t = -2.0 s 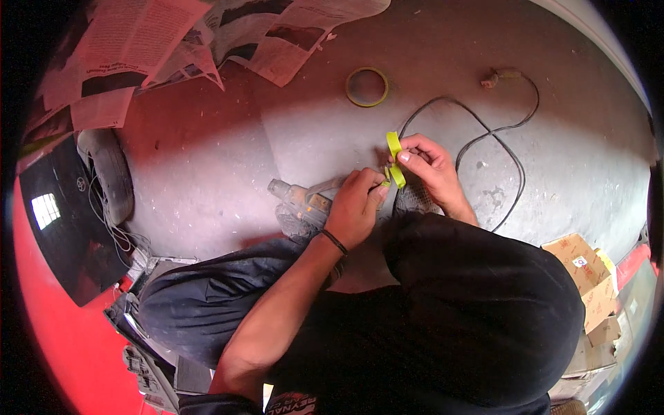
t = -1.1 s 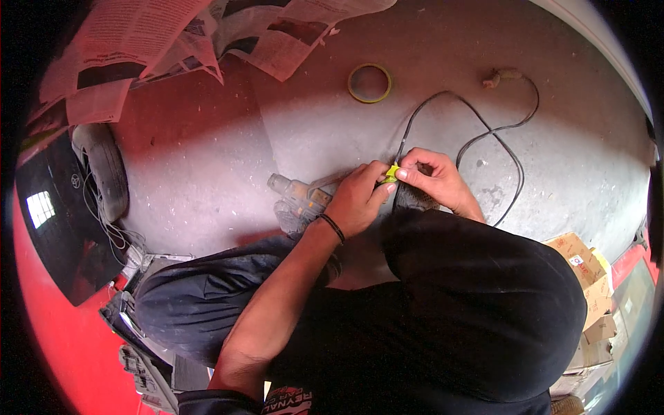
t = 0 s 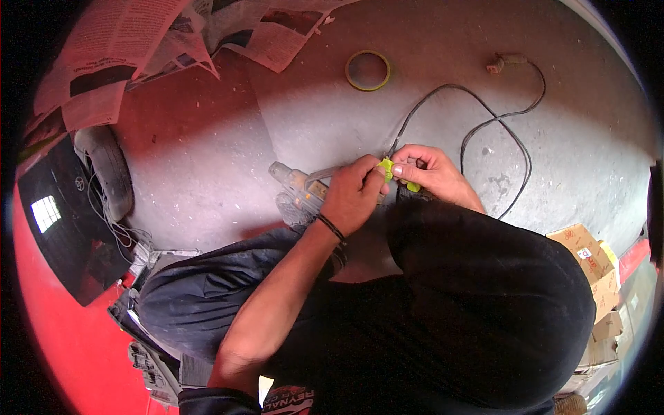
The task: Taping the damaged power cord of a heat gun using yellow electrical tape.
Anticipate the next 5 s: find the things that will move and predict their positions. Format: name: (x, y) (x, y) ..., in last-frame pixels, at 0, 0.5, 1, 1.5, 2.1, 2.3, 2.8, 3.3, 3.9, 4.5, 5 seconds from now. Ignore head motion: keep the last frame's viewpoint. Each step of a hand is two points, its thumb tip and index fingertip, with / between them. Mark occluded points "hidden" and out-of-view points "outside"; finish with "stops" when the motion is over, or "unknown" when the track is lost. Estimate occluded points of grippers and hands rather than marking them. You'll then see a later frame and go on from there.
strip of yellow tape: (388, 169) (391, 177) (390, 168) (395, 167) (391, 170) (394, 173) (392, 164) (394, 158) (399, 157) (393, 154) (414, 166)
left hand: (380, 170)/(383, 178) (380, 174)/(379, 178) (390, 174)/(381, 157) (389, 171)/(385, 163) (390, 174)/(384, 166) (392, 181)/(384, 168) (393, 181)/(382, 169) (403, 184)/(392, 175) (388, 164)/(383, 151) (391, 158)/(386, 158) (396, 173)/(399, 162)
right hand: (396, 170)/(391, 172) (395, 175)/(384, 171) (397, 162)/(391, 158) (395, 166)/(391, 154) (402, 164)/(395, 158) (405, 168)/(397, 159) (400, 157)/(403, 124) (400, 161)/(404, 176) (411, 159)/(405, 174) (409, 149)/(404, 159) (405, 144)/(402, 154)

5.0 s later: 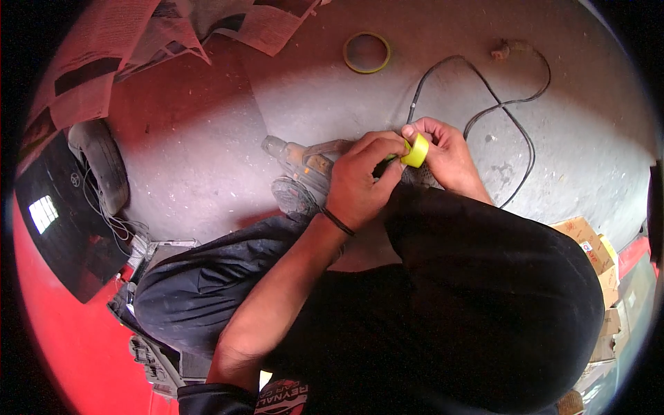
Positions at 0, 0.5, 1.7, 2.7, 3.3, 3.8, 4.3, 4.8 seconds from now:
strip of yellow tape: (415, 153) (387, 148) (426, 142) (399, 145) (398, 144) (398, 155) (395, 145) (394, 153)
left hand: (396, 160)/(400, 148) (393, 134)/(391, 134) (401, 138)/(396, 137) (389, 150)/(378, 129) (388, 154)/(383, 146) (386, 163)/(382, 150) (388, 157)/(376, 122) (389, 158)/(391, 132)
right hand: (406, 129)/(402, 140) (404, 132)/(401, 137) (488, 123)/(464, 142) (397, 145)/(392, 139) (393, 151)/(392, 147) (393, 143)/(394, 140) (400, 141)/(402, 138) (404, 150)/(403, 154)

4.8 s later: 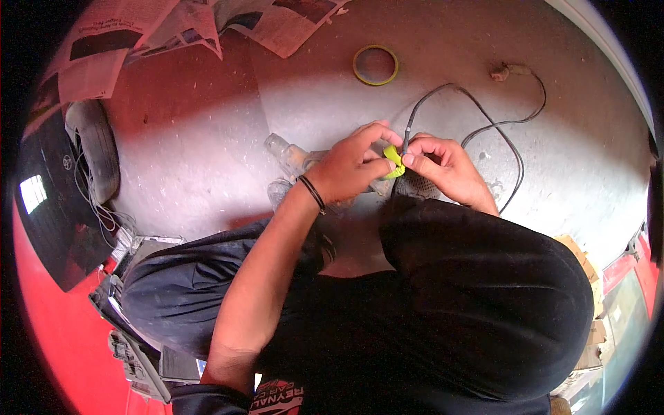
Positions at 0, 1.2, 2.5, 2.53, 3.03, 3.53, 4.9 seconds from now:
strip of yellow tape: (395, 163) (388, 150) (385, 138) (385, 137) (380, 135) (387, 134) (394, 156)
left hand: (390, 167)/(394, 142) (395, 131)/(377, 152) (390, 140)/(384, 140) (390, 141)/(384, 142) (392, 155)/(387, 133) (393, 154)/(389, 140) (384, 153)/(385, 142)
right hand: (405, 160)/(403, 164) (403, 140)/(393, 148) (402, 136)/(394, 143) (401, 137)/(394, 144) (400, 136)/(394, 142) (408, 125)/(399, 134) (387, 149)/(385, 144)

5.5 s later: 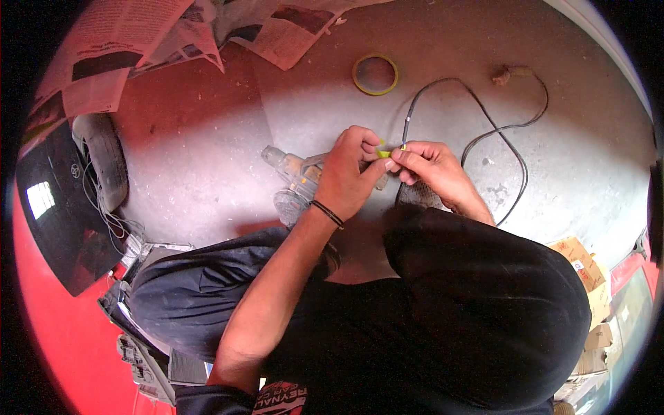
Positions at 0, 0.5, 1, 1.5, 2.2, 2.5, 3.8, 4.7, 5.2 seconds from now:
strip of yellow tape: (385, 153) (388, 160) (389, 152) (383, 147) (397, 163) (405, 167) (408, 152) (384, 170) (399, 174)
heat gun with black power cord: (300, 176) (296, 166) (325, 182) (324, 187) (302, 172) (307, 173) (305, 176) (299, 181) (300, 183)
left hand: (385, 160)/(372, 142) (375, 158)/(379, 145) (372, 153)/(368, 159) (379, 157)/(371, 164) (386, 162)/(389, 151) (394, 168)/(398, 153) (392, 152)/(389, 149) (382, 186)/(379, 172) (389, 190)/(394, 181)
right hand: (395, 152)/(391, 166) (399, 155)/(388, 156) (379, 168)/(377, 166) (378, 168)/(382, 165) (388, 171)/(389, 167) (394, 173)/(402, 171) (422, 164)/(419, 167) (384, 162)/(388, 166) (384, 154)/(395, 136)

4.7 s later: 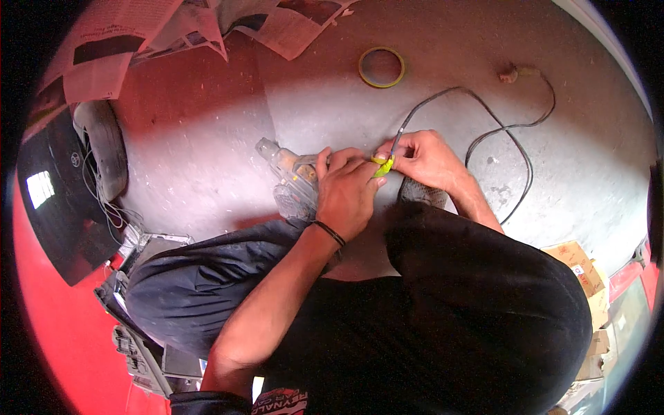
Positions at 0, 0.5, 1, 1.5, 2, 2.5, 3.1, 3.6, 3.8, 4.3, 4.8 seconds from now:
strip of yellow tape: (384, 166) (393, 173) (396, 184) (388, 178) (406, 165) (393, 158) (393, 151) (395, 157) (402, 156) (400, 175) (405, 176)
heat gun with black power cord: (296, 174) (293, 179) (292, 180) (287, 181) (301, 174) (293, 167) (293, 159) (290, 148) (291, 152) (287, 165) (299, 169)
left hand: (381, 182)/(378, 168) (389, 186)/(394, 177) (387, 191)/(392, 187) (389, 180)/(391, 176) (396, 171)/(396, 163) (392, 163)/(392, 159) (381, 165)/(384, 157) (379, 175)/(387, 173) (385, 177)/(391, 174) (397, 184)/(393, 184) (409, 181)/(406, 177)
right hand: (384, 158)/(388, 161) (385, 149)/(396, 131) (404, 172)/(408, 166) (416, 192)/(407, 186) (408, 148)/(404, 164) (402, 158)/(398, 154) (385, 165)/(381, 150) (388, 168)/(387, 162) (398, 166)/(397, 165) (413, 187)/(416, 162) (424, 179)/(432, 175)

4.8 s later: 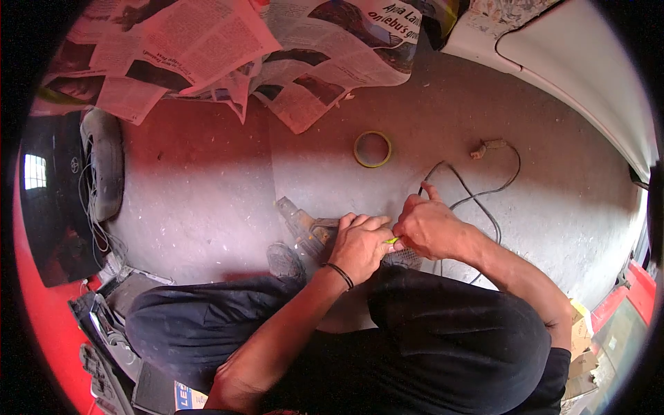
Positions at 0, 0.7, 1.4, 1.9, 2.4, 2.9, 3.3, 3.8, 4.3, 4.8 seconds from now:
yellow tape roll: (372, 149) (372, 149) (372, 149) (377, 148) (378, 144) (381, 131) (320, 207) (268, 97) (269, 124) (284, 156)
strip of yellow tape: (392, 241) (404, 217) (398, 210) (411, 214) (408, 215) stops
heat gun with black power cord: (306, 230) (318, 227) (316, 228) (339, 235) (333, 236) (327, 237) stops
left hand: (395, 245)/(392, 242) (396, 229)/(394, 222) (397, 213)/(394, 209) (377, 178)/(377, 169) (472, 198)/(471, 193) (363, 150)/(343, 142) (257, 305)/(270, 257) (235, 193)/(241, 150) (284, 177)/(290, 100) (292, 187)/(295, 145)
right hand: (407, 243)/(413, 240) (438, 210)/(432, 206) (404, 199)/(402, 208) (410, 210)/(414, 217) (435, 219)/(441, 216) (426, 180)/(407, 103) (280, 171)/(280, 135) (344, 68)/(351, 33) (275, 142)/(297, 87) (290, 166)/(297, 139)

